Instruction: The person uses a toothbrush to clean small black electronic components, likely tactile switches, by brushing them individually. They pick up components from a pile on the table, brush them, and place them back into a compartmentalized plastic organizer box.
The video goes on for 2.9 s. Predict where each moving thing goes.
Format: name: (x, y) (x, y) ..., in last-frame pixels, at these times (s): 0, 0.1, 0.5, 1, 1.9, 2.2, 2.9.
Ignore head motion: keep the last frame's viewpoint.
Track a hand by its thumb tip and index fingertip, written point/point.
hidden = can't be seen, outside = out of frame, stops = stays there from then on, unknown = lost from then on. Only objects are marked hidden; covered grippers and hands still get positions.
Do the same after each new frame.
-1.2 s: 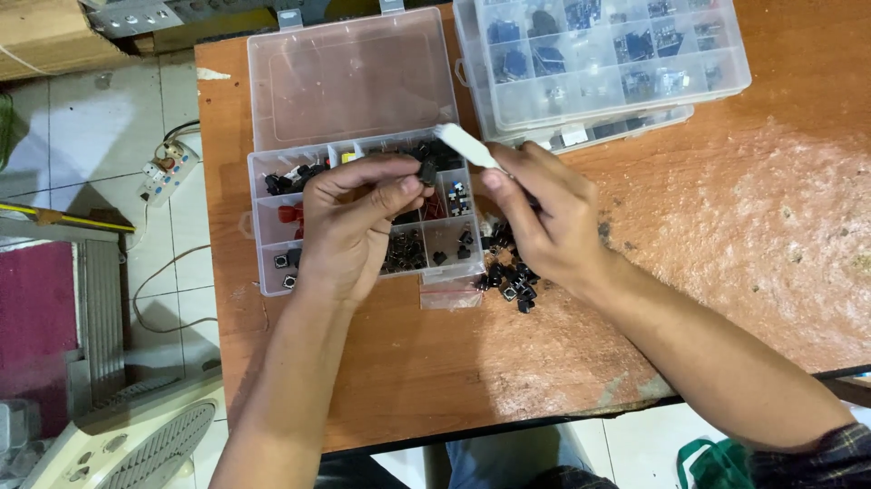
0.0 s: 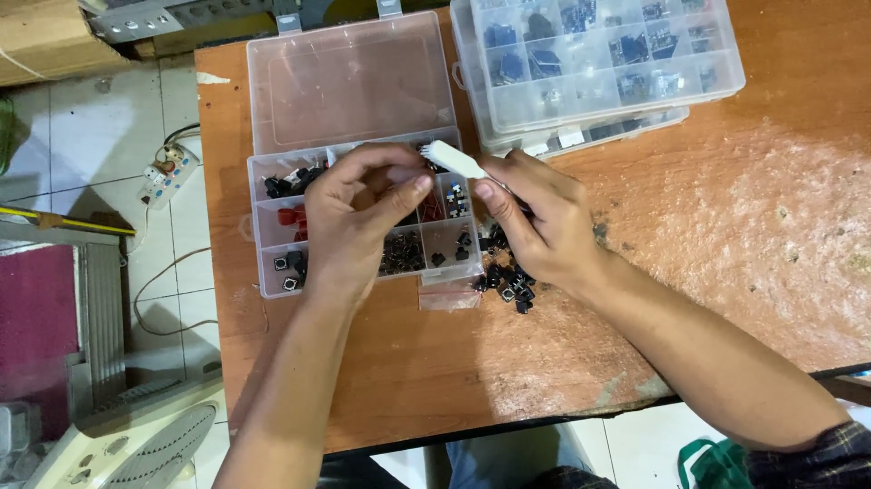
white-headed toothbrush: (490, 179) (495, 178) (482, 185) (480, 180) (500, 176) (492, 200) (498, 175)
small black tactile switch: (426, 167) (426, 166) (418, 164) (417, 159) (422, 170) (391, 151) hidden
left hand: (429, 183)/(415, 158) (428, 181)/(411, 157) (420, 176)/(414, 155) (406, 163)/(403, 139) (411, 179)/(410, 152) (381, 163)/(373, 126) (425, 223)/(439, 227)
right hand: (487, 182)/(469, 173) (487, 178)/(469, 166) (478, 188)/(463, 180) (479, 187)/(465, 181) (494, 180)/(475, 170) (482, 199)/(468, 198) (491, 179)/(476, 167)

